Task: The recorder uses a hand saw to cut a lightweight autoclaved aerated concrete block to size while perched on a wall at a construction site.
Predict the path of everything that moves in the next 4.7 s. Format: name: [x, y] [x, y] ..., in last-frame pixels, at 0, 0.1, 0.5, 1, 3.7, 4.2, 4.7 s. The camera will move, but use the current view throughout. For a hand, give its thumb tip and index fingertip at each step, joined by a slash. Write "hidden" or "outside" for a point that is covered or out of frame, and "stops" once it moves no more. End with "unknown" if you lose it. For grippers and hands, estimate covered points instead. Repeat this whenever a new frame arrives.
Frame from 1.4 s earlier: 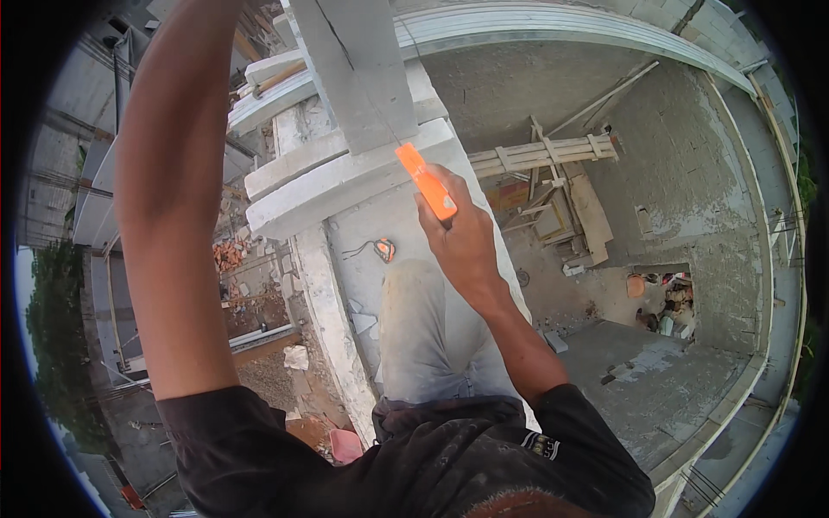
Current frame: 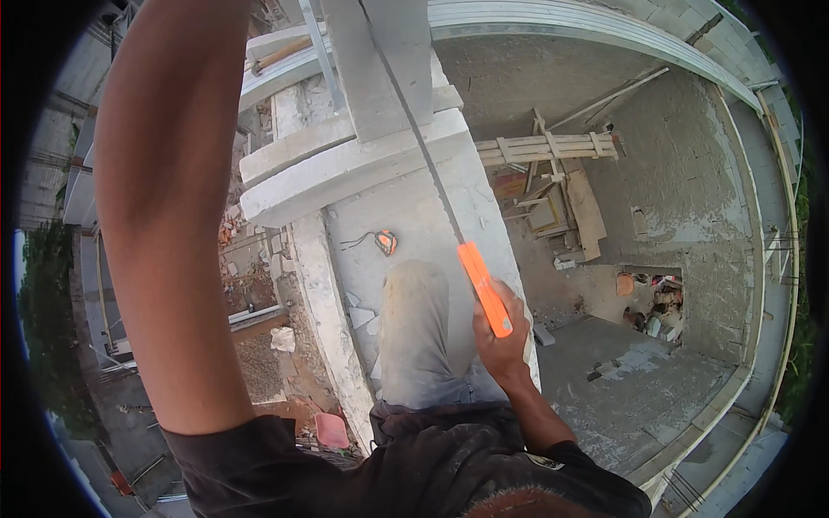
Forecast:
hand saw with orange handle: [470, 258] [428, 150] [476, 253] [478, 247] [427, 112] stops
right hand: [474, 304]/[489, 279] [434, 198]/[452, 165] [481, 301]/[496, 275] [476, 295]/[493, 269] [429, 163]/[445, 133] [430, 170]/[444, 136] [429, 170]/[443, 136]

